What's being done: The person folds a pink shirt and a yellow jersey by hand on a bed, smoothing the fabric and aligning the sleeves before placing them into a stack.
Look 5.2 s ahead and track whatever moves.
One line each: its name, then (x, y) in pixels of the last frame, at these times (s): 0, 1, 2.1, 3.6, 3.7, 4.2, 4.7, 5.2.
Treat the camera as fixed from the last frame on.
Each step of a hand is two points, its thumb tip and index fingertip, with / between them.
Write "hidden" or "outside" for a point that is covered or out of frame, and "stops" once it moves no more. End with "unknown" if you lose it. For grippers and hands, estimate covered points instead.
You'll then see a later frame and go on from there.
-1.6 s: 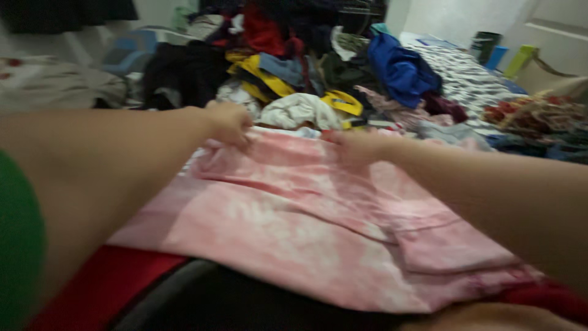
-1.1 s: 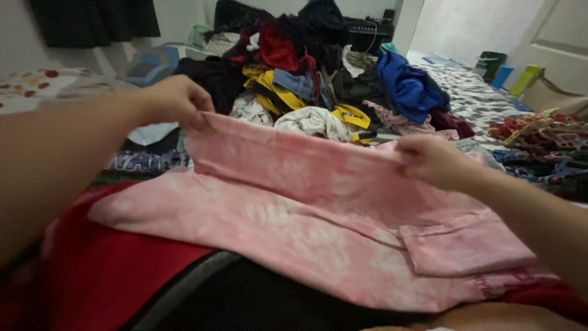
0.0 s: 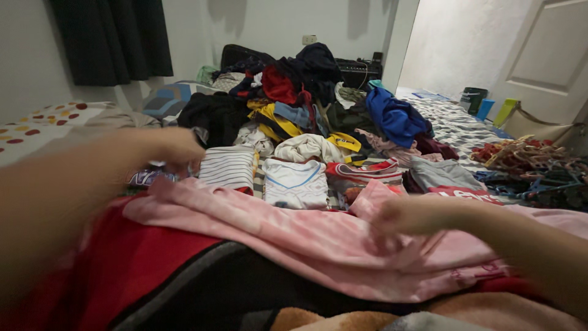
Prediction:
pink tie-dye shirt: (345, 244) (342, 241) (376, 243) (372, 239) (374, 241) (367, 245) (369, 252) (371, 266)
left hand: (197, 165)/(190, 171) (192, 172)/(182, 170) (315, 182)/(307, 183) (417, 192)/(413, 189) (419, 196)/(412, 191) (412, 196)/(407, 196) (427, 207)/(425, 185) (440, 234)/(434, 207)
right hand: (368, 233)/(376, 238) (327, 209)/(329, 205) (405, 189)/(400, 190) (525, 201)/(517, 192) (499, 198)/(492, 190) (501, 193)/(507, 194) (514, 172)/(501, 175) (505, 198)/(505, 192)

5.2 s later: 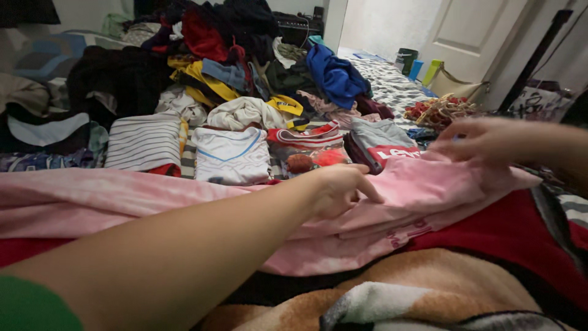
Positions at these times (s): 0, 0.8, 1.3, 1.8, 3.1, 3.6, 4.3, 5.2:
pink tie-dye shirt: (312, 237) (319, 244) (328, 245) (332, 244) (324, 182) (293, 186) (290, 186) (286, 196)
left hand: (377, 200)/(372, 171) (387, 218)/(366, 202) (381, 221)/(349, 179) (390, 223)/(365, 177) (273, 185)/(265, 180) (258, 178)/(238, 178) (257, 164)/(244, 176) (255, 169)/(248, 175)
right hand: (437, 157)/(437, 151) (442, 162)/(435, 154) (424, 155)/(436, 158) (404, 157)/(391, 148) (431, 127)/(410, 95) (371, 145)/(370, 130) (376, 115)/(384, 117) (381, 139)/(387, 147)

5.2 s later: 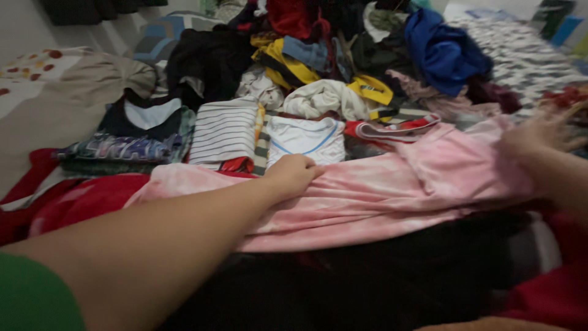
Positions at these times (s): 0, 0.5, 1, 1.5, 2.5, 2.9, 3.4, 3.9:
pink tie-dye shirt: (354, 195) (349, 195) (365, 187) (349, 202) (356, 207) (397, 197) (408, 176) (420, 182)
left hand: (323, 170)/(314, 174) (312, 171)/(296, 180) (268, 183)/(243, 175) (216, 173)/(203, 153) (169, 164)/(190, 161) (266, 116)/(266, 119) (375, 144)/(379, 144) (375, 157)/(374, 150)
right hand: (490, 135)/(497, 145) (402, 142)/(401, 128) (312, 220)/(304, 187) (199, 244)/(177, 205) (118, 226)/(144, 210) (186, 230)/(224, 156) (394, 186)/(381, 161) (426, 175)/(412, 148)

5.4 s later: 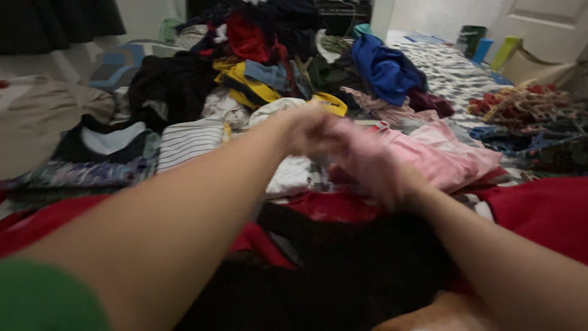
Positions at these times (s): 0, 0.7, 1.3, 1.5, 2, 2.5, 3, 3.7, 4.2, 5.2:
pink tie-dye shirt: (409, 156) (479, 137) (450, 156) (456, 161) (504, 142) (376, 178) (312, 238) (415, 155) (454, 142) (449, 141)
left hand: (342, 123)/(340, 126) (467, 158)/(455, 136) (397, 163)/(373, 152) (406, 151)/(384, 143) (540, 97)/(526, 86) (314, 116)/(322, 121) (293, 212)/(312, 200) (369, 130)/(388, 139) (425, 123)/(438, 134) (449, 156)/(402, 140)
right hand: (374, 141)/(357, 135) (508, 147)/(462, 128) (480, 160)/(532, 154) (465, 167)/(491, 157) (563, 127)/(511, 130) (425, 152)/(390, 151) (359, 195)/(343, 199) (441, 153)/(427, 152) (474, 141)/(467, 141) (474, 142)/(475, 140)

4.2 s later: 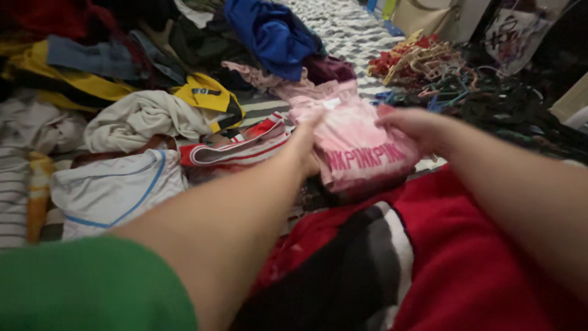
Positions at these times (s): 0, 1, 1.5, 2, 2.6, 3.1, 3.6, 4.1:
pink tie-dye shirt: (356, 140) (350, 137) (346, 135) (347, 149) (359, 253) stops
yellow and black number 25 jersey: (207, 97) (207, 97) (207, 97) (207, 97) (199, 96) (183, 74) (209, 121) (196, 206)
left hand: (323, 108)/(339, 117) (355, 149)/(299, 137) (340, 141)/(295, 141) (292, 158)/(268, 141) (274, 189)/(257, 154) (156, 76)/(190, 91) (109, 57)/(183, 73) (75, 107)/(148, 125)
right hand: (378, 121)/(371, 120) (377, 119)/(379, 114) (357, 131)/(369, 108) (339, 147)/(338, 122) (215, 117)/(217, 110) (193, 22)/(180, 43) outside/(154, 4) (46, 129)/(60, 158)

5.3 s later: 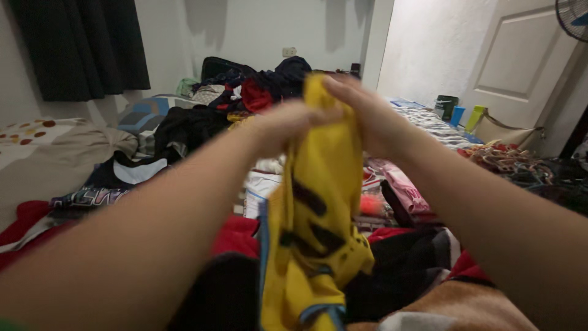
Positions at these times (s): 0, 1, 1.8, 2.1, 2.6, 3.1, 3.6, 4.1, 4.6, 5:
yellow and black number 25 jersey: (317, 207) (350, 105) (344, 249) (346, 250) (385, 188) (338, 174) (347, 97) (341, 236) (336, 235) (340, 240)
left hand: (342, 107)/(338, 119) (290, 74)/(291, 70) (329, 239)/(315, 230) (348, 253)/(339, 235) (307, 204)/(306, 194) (254, 121)/(263, 122) (237, 69)/(240, 51) (248, 233)/(231, 239) (244, 187)/(242, 184) (246, 203)/(242, 191)
right hand: (323, 97)/(314, 99) (452, 87)/(440, 85) (363, 229)/(363, 222) (364, 231)/(365, 225) (460, 104)/(464, 104) (398, 156)/(401, 156) (466, 62)/(455, 53) (430, 250)/(431, 262) (398, 215)/(403, 208) (377, 211)/(372, 208)

